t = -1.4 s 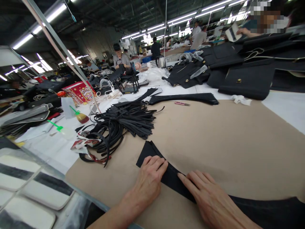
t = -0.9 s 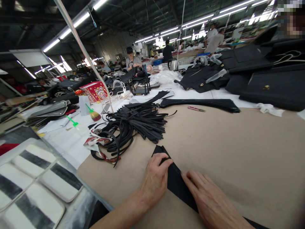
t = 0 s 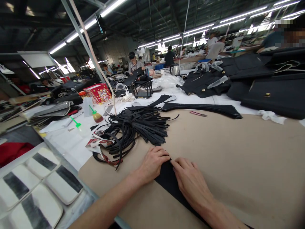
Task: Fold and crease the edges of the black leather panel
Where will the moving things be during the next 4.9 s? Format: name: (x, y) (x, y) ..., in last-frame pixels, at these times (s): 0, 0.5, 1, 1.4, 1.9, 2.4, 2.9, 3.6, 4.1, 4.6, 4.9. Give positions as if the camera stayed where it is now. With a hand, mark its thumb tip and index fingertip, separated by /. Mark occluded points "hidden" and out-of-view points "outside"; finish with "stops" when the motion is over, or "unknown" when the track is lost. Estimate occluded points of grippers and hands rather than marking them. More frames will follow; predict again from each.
curved black leather panel: (181, 196) (183, 196) (188, 202) (192, 205) (204, 212) (214, 218) (220, 223) outside outside outside outside
left hand: (163, 159)/(173, 159) (163, 163)/(172, 161) (164, 164)/(174, 163) (171, 171)/(181, 168) (175, 178)/(185, 173) (178, 177)/(185, 173) (189, 194)/(197, 189) (164, 166)/(160, 156) (224, 228)/(234, 220) outside/(246, 224) outside/(248, 226)
right hand: (176, 168)/(169, 164) (185, 180)/(173, 164) (184, 182)/(176, 173) (188, 188)/(178, 174) (197, 192)/(185, 170) (202, 199)/(194, 188) (208, 207)/(196, 196) outside/(234, 211) outside/(236, 220) outside outside

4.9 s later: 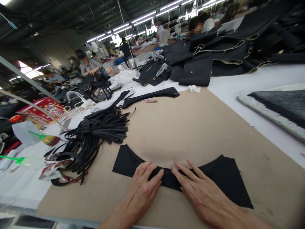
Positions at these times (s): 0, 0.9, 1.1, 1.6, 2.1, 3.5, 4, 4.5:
curved black leather panel: (170, 179) (176, 181) (186, 184) (182, 183) (177, 179) (161, 111) (165, 110) (165, 110)
left hand: (158, 180)/(165, 171) (169, 180)/(177, 171) (182, 185)/(189, 177) (180, 193)/(187, 180) (117, 162)/(112, 159) (142, 111)/(142, 106) unknown
right hand: (187, 185)/(171, 172) (199, 178)/(184, 171) (199, 183)/(187, 179) (204, 186)/(184, 177) (192, 175)/(185, 163) (183, 98)/(175, 98) outside/(301, 153) unknown

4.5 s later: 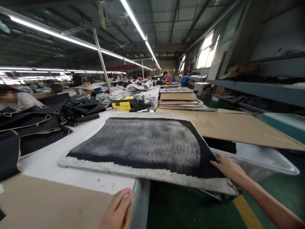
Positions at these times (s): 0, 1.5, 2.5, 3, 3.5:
curved black leather panel: (204, 149) (211, 127) hidden hidden hidden
left hand: (137, 204)/(143, 195) (211, 171)/(210, 169) (207, 155)/(207, 156) unknown
right hand: (213, 159)/(216, 157) (219, 114)/(221, 116) unknown

